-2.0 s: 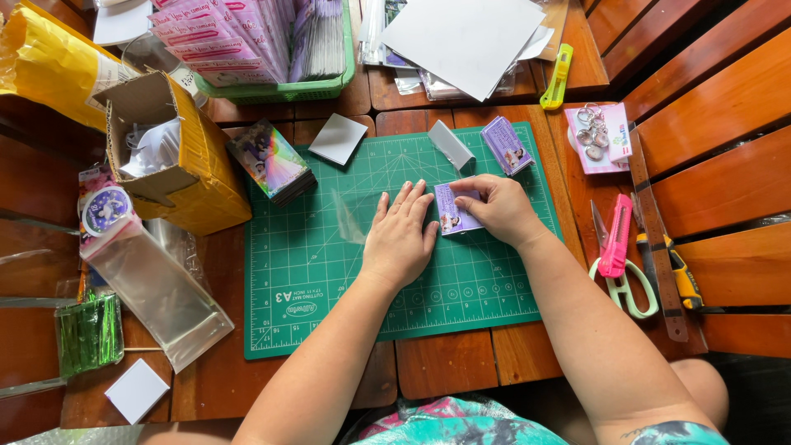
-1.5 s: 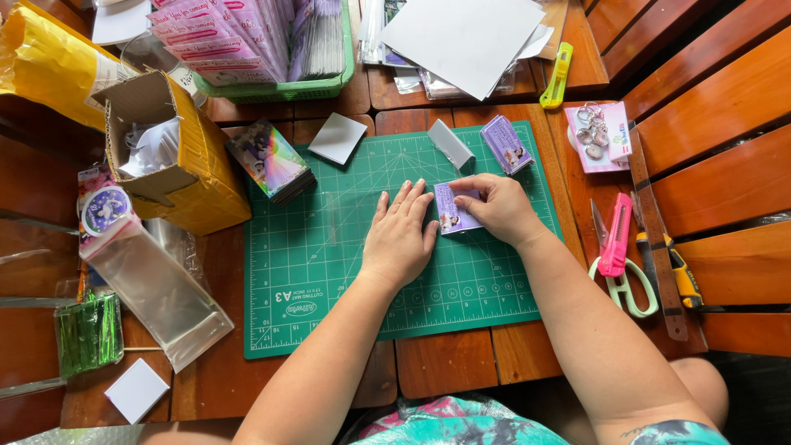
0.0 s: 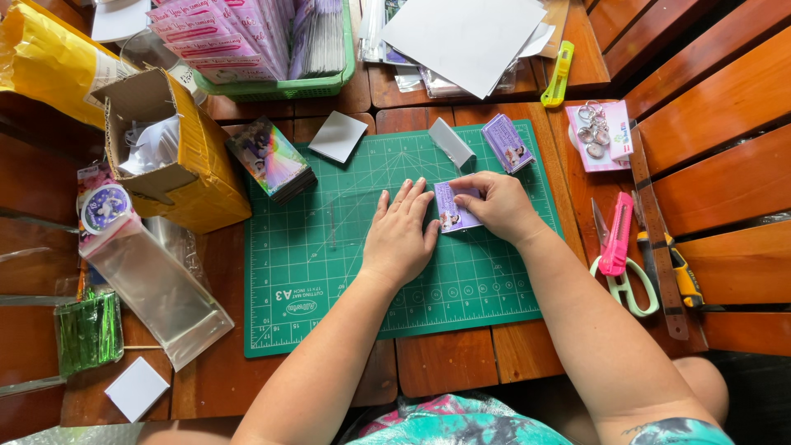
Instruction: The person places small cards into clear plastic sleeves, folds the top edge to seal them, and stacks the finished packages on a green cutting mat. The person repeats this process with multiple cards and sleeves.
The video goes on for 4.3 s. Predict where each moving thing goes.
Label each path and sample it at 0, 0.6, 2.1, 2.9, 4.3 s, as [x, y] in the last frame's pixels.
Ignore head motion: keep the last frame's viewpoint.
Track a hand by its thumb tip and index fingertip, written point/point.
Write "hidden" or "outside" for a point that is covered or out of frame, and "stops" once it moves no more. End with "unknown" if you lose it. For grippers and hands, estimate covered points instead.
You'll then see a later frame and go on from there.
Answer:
purple printed header label with white back: [457, 206] [457, 207] [459, 206] [441, 208] [431, 214]
clear plastic sleeve: [365, 218] [364, 218] [365, 216] [382, 225] [341, 234]
left hand: [439, 225]/[433, 195] [435, 220]/[433, 194] [444, 228]/[436, 187] [344, 228]/[341, 226] [427, 232]/[418, 196]
right hand: [454, 200]/[450, 185] [454, 200]/[450, 183] [456, 200]/[452, 186] [449, 204]/[449, 188] [469, 154]/[473, 141]

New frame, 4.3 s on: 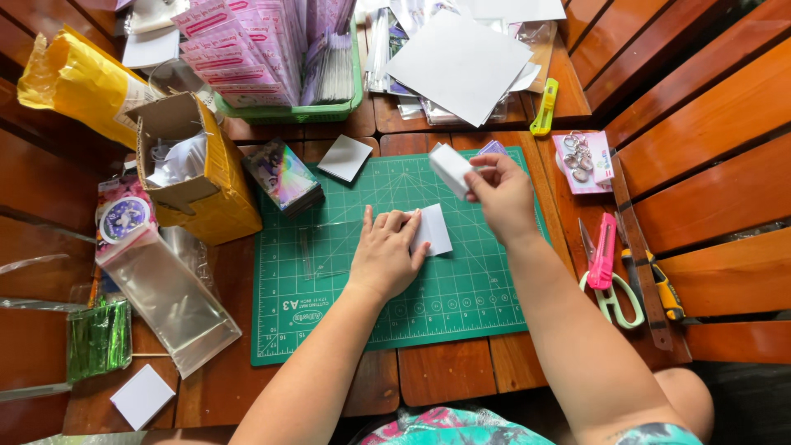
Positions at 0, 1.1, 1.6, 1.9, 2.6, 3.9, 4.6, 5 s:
left hand: [427, 247]/[419, 213] [428, 247]/[420, 213] [430, 243]/[422, 212] [428, 245]/[428, 224] [429, 251]/[423, 236] [400, 238]/[396, 232] stops
right hand: [467, 175]/[470, 164] [451, 171]/[458, 155] [454, 221]/[451, 205] [451, 230]/[446, 213] [445, 234]/[442, 211] [423, 241]/[413, 230] stops

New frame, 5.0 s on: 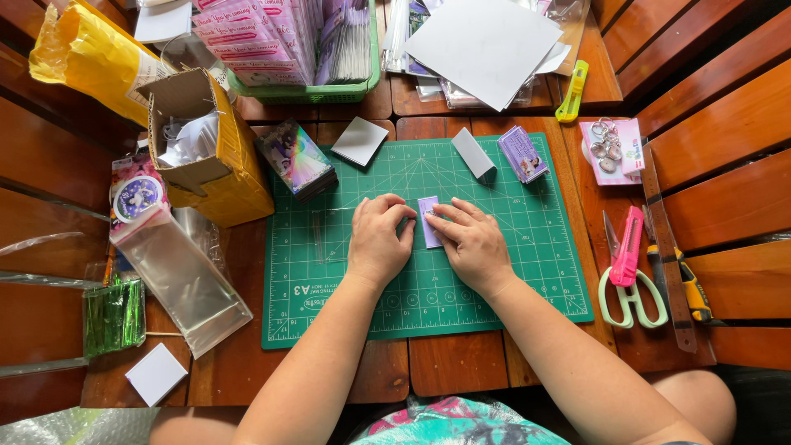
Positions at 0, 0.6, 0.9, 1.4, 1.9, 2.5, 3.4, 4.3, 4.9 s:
purple printed header label with white back: [430, 222] [430, 221] [432, 223] [431, 223] [432, 222] [432, 226] [432, 221] [430, 220] [518, 284]
clear plastic sleeve: [342, 234] [343, 233] [344, 235] [342, 231] [344, 231] [346, 234] [344, 232] [352, 227] [493, 247]
left hand: [414, 224]/[413, 219] [428, 240]/[422, 211] [429, 242]/[425, 205] [430, 242]/[426, 206] [425, 230]/[425, 209] [441, 198]/[413, 194] [442, 200]/[411, 194] [432, 244]/[418, 204] [503, 273]/[505, 271]
right hand: [435, 232]/[426, 220] [436, 229]/[438, 211] [429, 199]/[451, 201] [438, 227]/[460, 208] [441, 244]/[462, 220] [438, 246]/[461, 225] [423, 243]/[453, 220] [458, 201]/[469, 204] [498, 196]/[457, 195]

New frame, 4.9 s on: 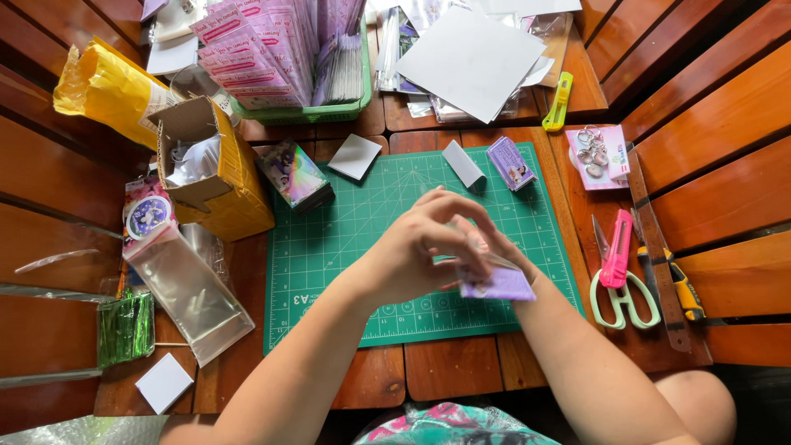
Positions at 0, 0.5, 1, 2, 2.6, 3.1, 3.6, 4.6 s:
purple printed header label with white back: [497, 284] [382, 274] [392, 286] [400, 290] [397, 287] [394, 284] [388, 287] [391, 281]
clear plastic sleeve: [473, 250] [414, 237] [417, 242] [432, 229] [412, 264] [417, 225] [420, 238] [414, 239]
holographic picture card with black back: [292, 172] [292, 172] [292, 172] [282, 169] [308, 166] [481, 134] [457, 174] [439, 185]
left hand: [484, 275]/[484, 272] [360, 234]/[378, 210] [417, 208]/[419, 204] [409, 215]/[410, 221] [408, 212]/[409, 219] [404, 201]/[411, 204] [409, 205]/[413, 207] [417, 209]/[416, 207]
right hand: [482, 203]/[445, 203] [446, 240]/[476, 191] [443, 189]/[470, 156] [285, 200]/[305, 183] [321, 186]/[327, 140] [499, 148]/[507, 130] [478, 176]/[483, 150] [456, 160]/[454, 129]

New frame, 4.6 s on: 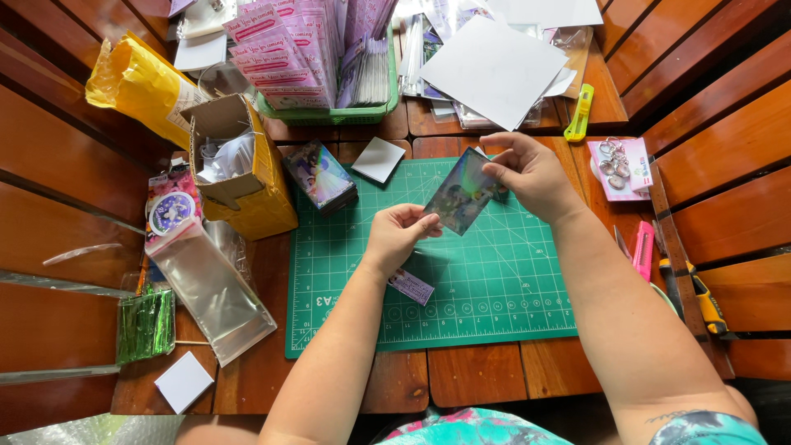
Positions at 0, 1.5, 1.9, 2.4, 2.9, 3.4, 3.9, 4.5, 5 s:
purple printed header label with white back: [412, 287] [431, 290] [430, 290] [433, 291] [435, 287] stops
holographic picture card with black back: [463, 192] [446, 221] [445, 221] [445, 231] [442, 230] stops
left hand: [439, 215]/[438, 213] [449, 228]/[450, 228] [447, 227]/[449, 228] [450, 226]/[449, 228] [448, 220]/[449, 222] stops
right hand: [482, 167]/[481, 137] [462, 178]/[461, 179] [454, 191]/[454, 175] [449, 196]/[448, 186] [453, 202]/[455, 189] [442, 205]/[443, 192] [443, 206]/[446, 194] [441, 210]/[441, 196] [445, 209]/[448, 197]

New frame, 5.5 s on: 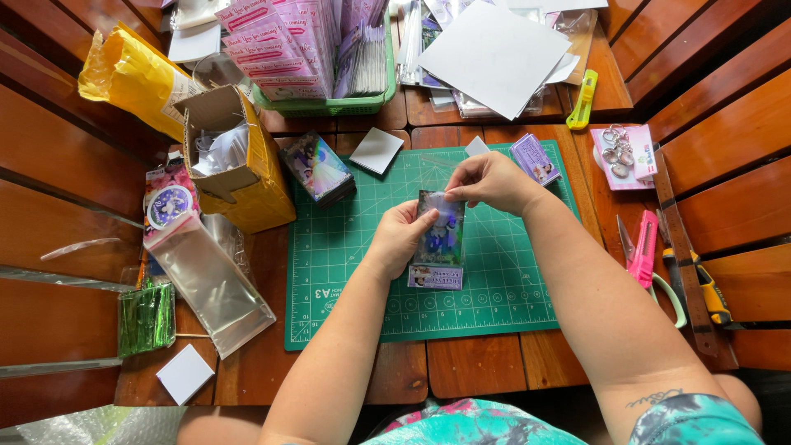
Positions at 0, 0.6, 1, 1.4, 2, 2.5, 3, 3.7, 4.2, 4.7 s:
purple printed header label with white back: [435, 277] [435, 277] [435, 277] [450, 286] [464, 319] [449, 299] [449, 304] [450, 305] [449, 309] [446, 311]
clear plastic sleeve: [440, 224] [440, 224] [440, 224] [454, 225] [457, 258] [445, 244] [445, 248] [445, 249] stops
holographic picture card with black back: [440, 227] [440, 229] [439, 229] [454, 236] [457, 269] [445, 249] [444, 253] [445, 254] [445, 259] [444, 261]
left hand: [441, 210]/[444, 210] [441, 209]/[444, 209] [441, 210]/[443, 208] [447, 217]/[451, 213] [463, 260]/[486, 228] [437, 219]/[437, 185] [424, 188]/[434, 184] [444, 225]/[441, 186] [441, 231]/[445, 186] [440, 233]/[443, 187]
right hand: [444, 200]/[448, 190] [445, 200]/[448, 189] [444, 197]/[445, 179] [472, 197]/[445, 161] [465, 234]/[467, 228] [458, 225]/[460, 218] [431, 192]/[432, 185] [434, 184]/[441, 186] [449, 164]/[455, 169] [486, 154]/[487, 153]

